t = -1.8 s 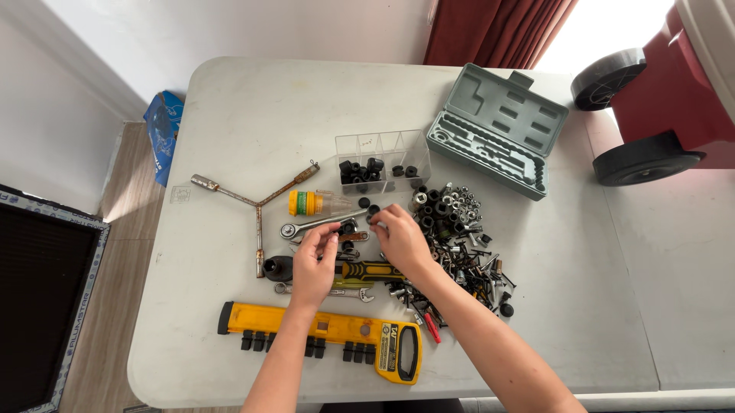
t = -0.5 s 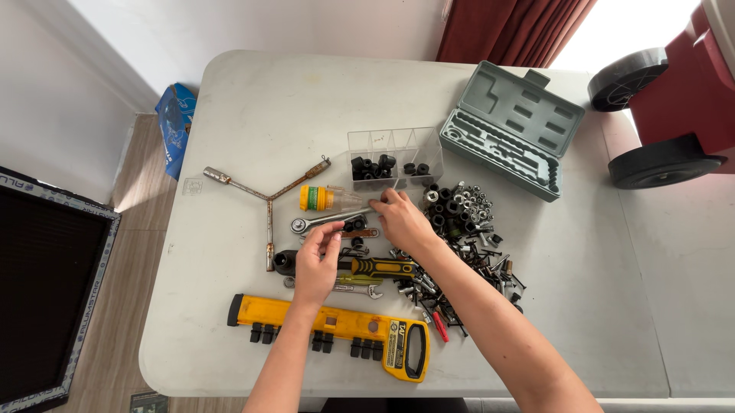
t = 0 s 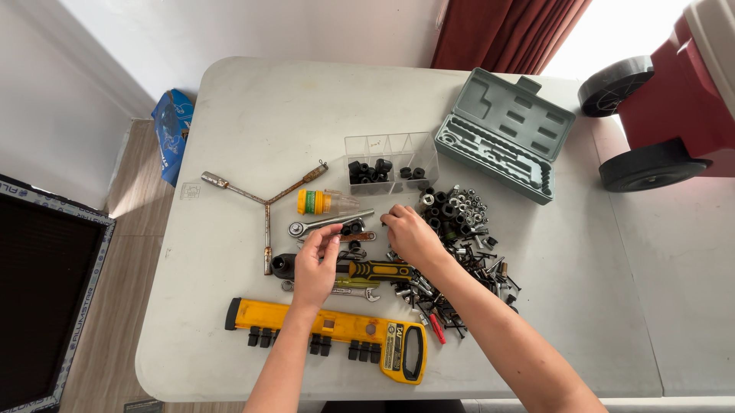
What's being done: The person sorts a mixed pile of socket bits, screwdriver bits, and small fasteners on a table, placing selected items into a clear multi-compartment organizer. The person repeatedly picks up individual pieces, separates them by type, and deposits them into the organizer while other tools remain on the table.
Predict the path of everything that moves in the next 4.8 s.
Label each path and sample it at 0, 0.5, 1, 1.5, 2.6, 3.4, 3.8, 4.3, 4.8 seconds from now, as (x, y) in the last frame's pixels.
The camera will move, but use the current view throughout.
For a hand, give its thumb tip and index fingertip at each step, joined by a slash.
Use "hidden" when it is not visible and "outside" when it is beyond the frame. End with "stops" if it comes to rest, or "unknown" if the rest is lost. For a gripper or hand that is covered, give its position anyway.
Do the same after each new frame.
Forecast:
pair of small black caps: (386, 220) (413, 166) hidden hidden hidden hidden hidden hidden hidden
bunch of small black caps: (353, 227) (353, 227) (353, 227) (342, 228) (409, 174) hidden hidden hidden hidden
small black cap: (355, 245) (355, 245) (355, 245) (355, 245) (355, 245) (353, 249) (359, 247) (406, 176) hidden
left hand: (337, 239)/(342, 228) (334, 238)/(339, 227) (334, 236)/(337, 226) (329, 235)/(334, 225) (326, 240)/(330, 230) (307, 232)/(312, 220) (281, 218)/(285, 206) (302, 221)/(305, 208) (307, 223)/(311, 210)
right hand: (393, 230)/(383, 221) (421, 162)/(411, 154) (409, 175)/(400, 168) (364, 242)/(335, 234) (410, 174)/(405, 164) (372, 254)/(346, 251) (370, 253)/(357, 249) (413, 179)/(406, 173) (420, 183)/(418, 175)

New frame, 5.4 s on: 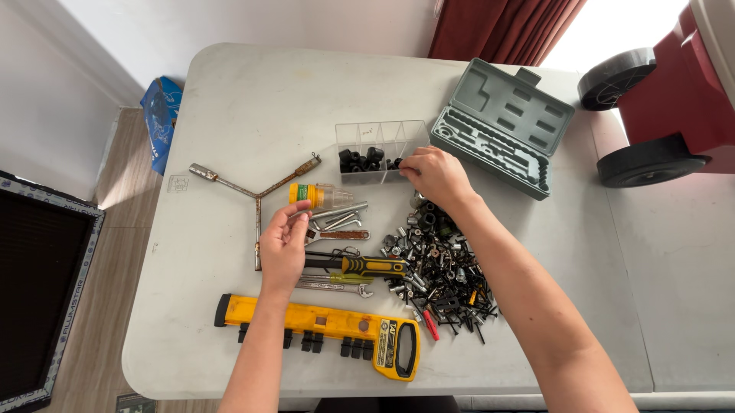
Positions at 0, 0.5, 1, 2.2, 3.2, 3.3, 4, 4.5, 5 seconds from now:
clear plastic compartment organizer: (381, 151) (371, 143) (366, 166) stops
round black cap: hidden hidden (505, 310) (505, 310) (509, 287) (494, 273) (377, 199) hidden hidden
small black socket piece: hidden hidden hidden hidden (445, 245) (439, 242) (366, 188) hidden hidden
left hand: (305, 216)/(309, 205) (320, 214)/(324, 204) (353, 231)/(357, 221) (403, 237)/(409, 224) (438, 246)/(444, 236) (432, 244)/(438, 235) (364, 189)/(361, 179) (407, 222)/(409, 213) (469, 241)/(472, 232)
right hand: (405, 171)/(403, 168) (372, 173)/(372, 167) (353, 206)/(350, 192) (512, 249)/(511, 241) (508, 297)/(519, 281) (495, 284)/(506, 270) (378, 206)/(384, 187) (474, 222)/(476, 209) (538, 267)/(532, 260)

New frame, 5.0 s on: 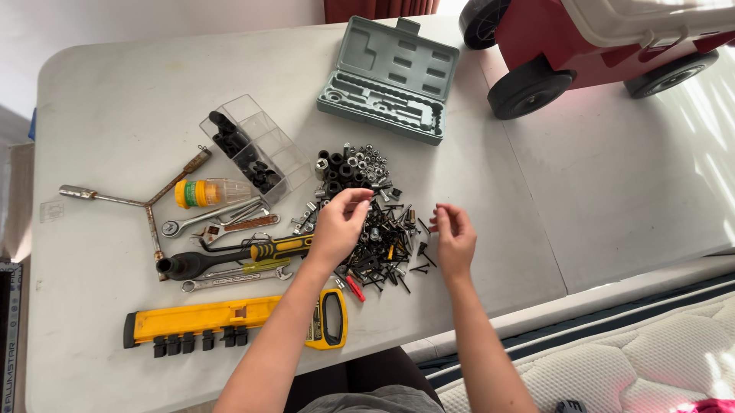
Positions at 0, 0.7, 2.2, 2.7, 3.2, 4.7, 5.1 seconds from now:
clear plastic compartment organizer: (253, 150) (253, 150) (253, 150) (253, 150) (253, 159) (258, 168) (253, 168)
clear bit holder with yellow and green cap: (208, 193) (208, 193) (208, 193) (208, 193) (198, 200) (193, 227) (190, 227)
small dark socket piece: (395, 193) (402, 187) (248, 165) hidden hidden hidden hidden
left hand: (367, 202)/(370, 193) (405, 205)/(413, 191) (250, 171)/(241, 157) (230, 188)/(226, 176) (265, 213)/(248, 190) (261, 240)/(250, 225) (259, 240)/(245, 236)
right hand: (441, 211)/(437, 206) (445, 216)/(446, 206) (368, 186)/(369, 174) (298, 190)/(294, 170) (299, 181)/(294, 176) (307, 200)/(293, 195) (291, 204)/(275, 201)

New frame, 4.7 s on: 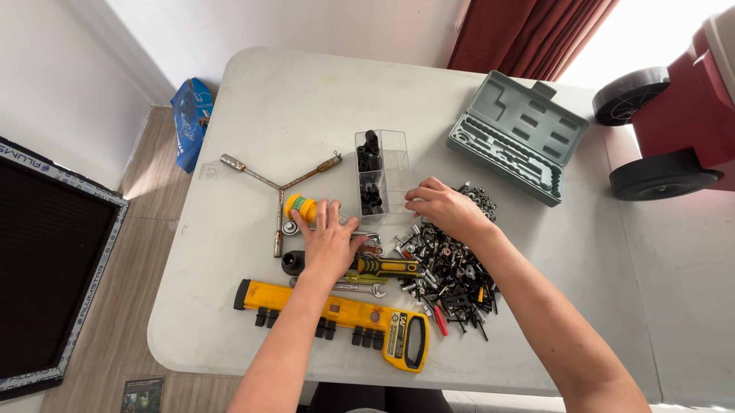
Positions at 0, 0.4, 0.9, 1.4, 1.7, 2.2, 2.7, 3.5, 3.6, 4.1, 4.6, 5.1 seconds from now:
black and yellow ratchet wrench: (353, 264) (353, 264) (353, 264) (353, 264) (353, 264) (353, 264) (353, 264) (347, 252) (346, 250) (334, 252) stops
left hand: (364, 239)/(356, 223) (363, 238)/(351, 232) (364, 238)/(348, 226) (358, 239)/(351, 224) (356, 236)/(352, 225) (356, 237)/(353, 232) (385, 245)/(377, 234) (394, 264)/(397, 238) (392, 259)/(395, 233) (379, 255)/(379, 229) (437, 297)/(445, 286) (446, 312)/(449, 309)
right hand: (420, 216)/(409, 207) (404, 215)/(392, 208) (377, 215)/(363, 207) (351, 213)/(343, 201) (351, 219)/(340, 201) (403, 232)/(400, 216) (534, 266)/(524, 255) (482, 262)/(503, 251) (479, 260)/(501, 249) (487, 248)/(498, 239) (504, 256)/(501, 245) (503, 257)/(500, 247)

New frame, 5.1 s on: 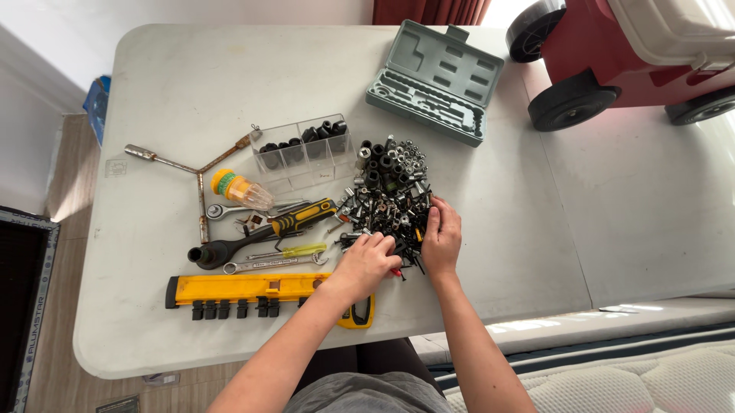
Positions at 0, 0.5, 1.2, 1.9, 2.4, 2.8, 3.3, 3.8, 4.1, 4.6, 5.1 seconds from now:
small red-handled screwdriver: (396, 272) (391, 216) (366, 189) (344, 164) stops
small silver nut: hidden hidden hidden hidden hidden hidden hidden hidden hidden (407, 220) (432, 188)
left hand: (390, 272)/(392, 269) (393, 224)/(393, 217) (355, 147)/(349, 136) (349, 228)/(348, 227) (342, 228)/(345, 222) (345, 166)/(347, 166) (356, 167)/(356, 153) (391, 224)/(391, 210) (385, 223)/(386, 210) (354, 219)/(354, 206) (339, 218)/(340, 205)
right hand: (435, 209)/(433, 200) (437, 203)/(435, 196) (428, 202)/(429, 195) (429, 202)/(429, 196) (430, 202)/(429, 197) (444, 203)/(437, 196) (444, 203)/(436, 197) (445, 205)/(437, 199) (415, 222)/(419, 210) (403, 230)/(406, 213) (424, 193)/(428, 182)

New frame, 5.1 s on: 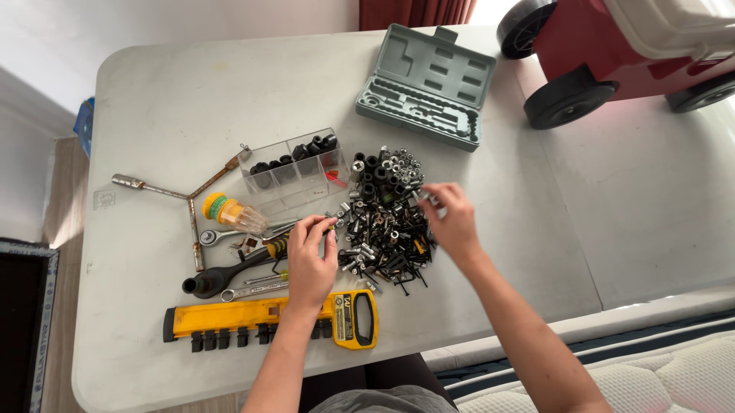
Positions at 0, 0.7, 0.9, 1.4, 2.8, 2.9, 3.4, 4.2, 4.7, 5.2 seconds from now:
small silver nut: (426, 196) (432, 170) (424, 170) stops
silver hex nut: hidden hidden hidden (363, 216) (440, 179) stops
small silver fastener: hidden hidden hidden hidden hidden hidden (341, 213) (338, 218) (445, 189) (445, 183)
left hand: (333, 234)/(333, 220) (324, 244)/(329, 215) (325, 245)/(328, 215) (324, 245)/(327, 215) (329, 230)/(323, 209) (321, 224)/(316, 203) (304, 218)/(301, 195) (303, 217)/(300, 195) (309, 213)/(306, 191) (307, 213)/(305, 192)
right hand: (419, 201)/(422, 189) (429, 173)/(430, 159) (424, 178)/(424, 160) (370, 221)/(365, 211) (437, 183)/(442, 172) (432, 183)/(440, 170) (345, 217)/(338, 203) (342, 221)/(338, 211) (438, 189)/(443, 184) (436, 184)/(443, 174)

